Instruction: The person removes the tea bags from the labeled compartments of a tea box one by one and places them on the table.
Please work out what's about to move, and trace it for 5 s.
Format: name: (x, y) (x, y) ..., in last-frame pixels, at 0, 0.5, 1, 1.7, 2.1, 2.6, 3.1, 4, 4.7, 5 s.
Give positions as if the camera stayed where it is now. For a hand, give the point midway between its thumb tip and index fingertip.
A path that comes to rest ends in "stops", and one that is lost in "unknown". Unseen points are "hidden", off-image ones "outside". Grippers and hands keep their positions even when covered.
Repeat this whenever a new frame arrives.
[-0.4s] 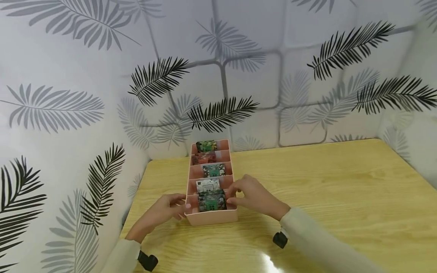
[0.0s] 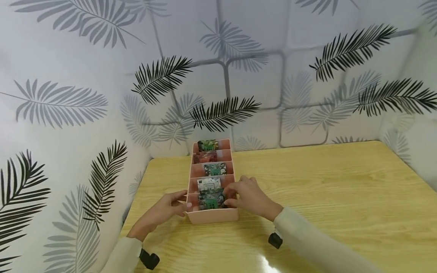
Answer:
dark tea bag with green label: (212, 200) (213, 200) (213, 199) (219, 195) (223, 188) (238, 172) (247, 167) stops
right hand: (224, 195) (222, 195) (224, 196) (226, 180) (232, 172) (247, 161) (255, 155) stops

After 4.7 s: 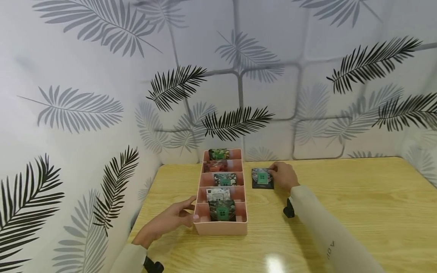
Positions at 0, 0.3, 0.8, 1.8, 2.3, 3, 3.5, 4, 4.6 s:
right hand: (266, 168) (266, 167) (268, 164) (248, 172) (236, 188) (231, 200) (231, 199) (230, 204) (233, 193)

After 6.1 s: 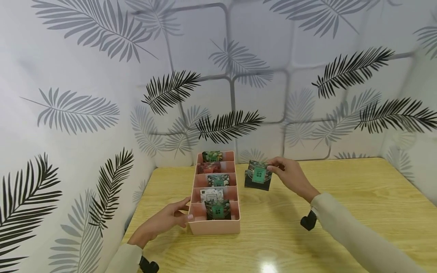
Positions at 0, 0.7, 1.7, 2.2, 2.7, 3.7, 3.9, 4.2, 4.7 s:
dark tea bag with green label: (258, 175) (278, 175) stops
right hand: (265, 164) (280, 164) (282, 165) (282, 163) (280, 163) (243, 174) (235, 183) (226, 195) (227, 199)

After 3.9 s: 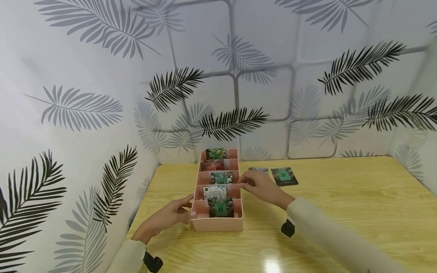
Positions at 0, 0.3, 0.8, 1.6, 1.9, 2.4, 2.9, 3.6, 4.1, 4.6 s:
dark tea bag with green label: (221, 207) (221, 207) (221, 209) (224, 205) (224, 198) (236, 184) (259, 178) (285, 174) (302, 174) (318, 176)
right hand: (238, 181) (229, 193) (230, 197) (228, 190) (232, 183) (246, 171) (267, 164) (291, 162) (305, 161) (320, 163)

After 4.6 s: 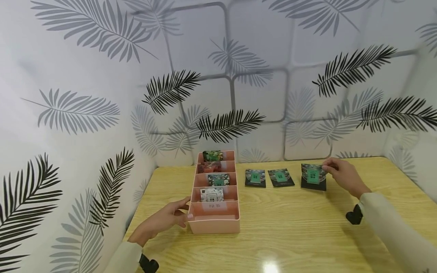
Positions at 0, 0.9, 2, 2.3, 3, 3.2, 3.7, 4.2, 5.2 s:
right hand: (315, 164) (306, 164) (303, 159) (292, 159) (263, 163) (256, 164) (236, 172) (225, 184) (217, 193)

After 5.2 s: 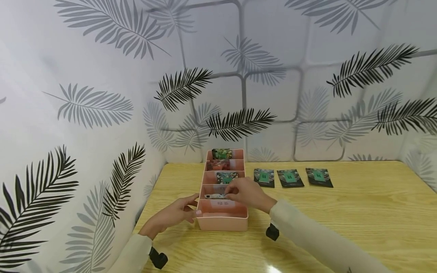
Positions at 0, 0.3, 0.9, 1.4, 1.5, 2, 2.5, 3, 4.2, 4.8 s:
white and black tea bag: (218, 196) (218, 196) (221, 189) (236, 177) (240, 175) (257, 177) (266, 187) (268, 199) (263, 201) (263, 201)
right hand: (225, 191) (224, 191) (229, 179) (245, 167) (249, 166) (264, 167) (272, 176) (271, 186) (269, 184) (261, 173)

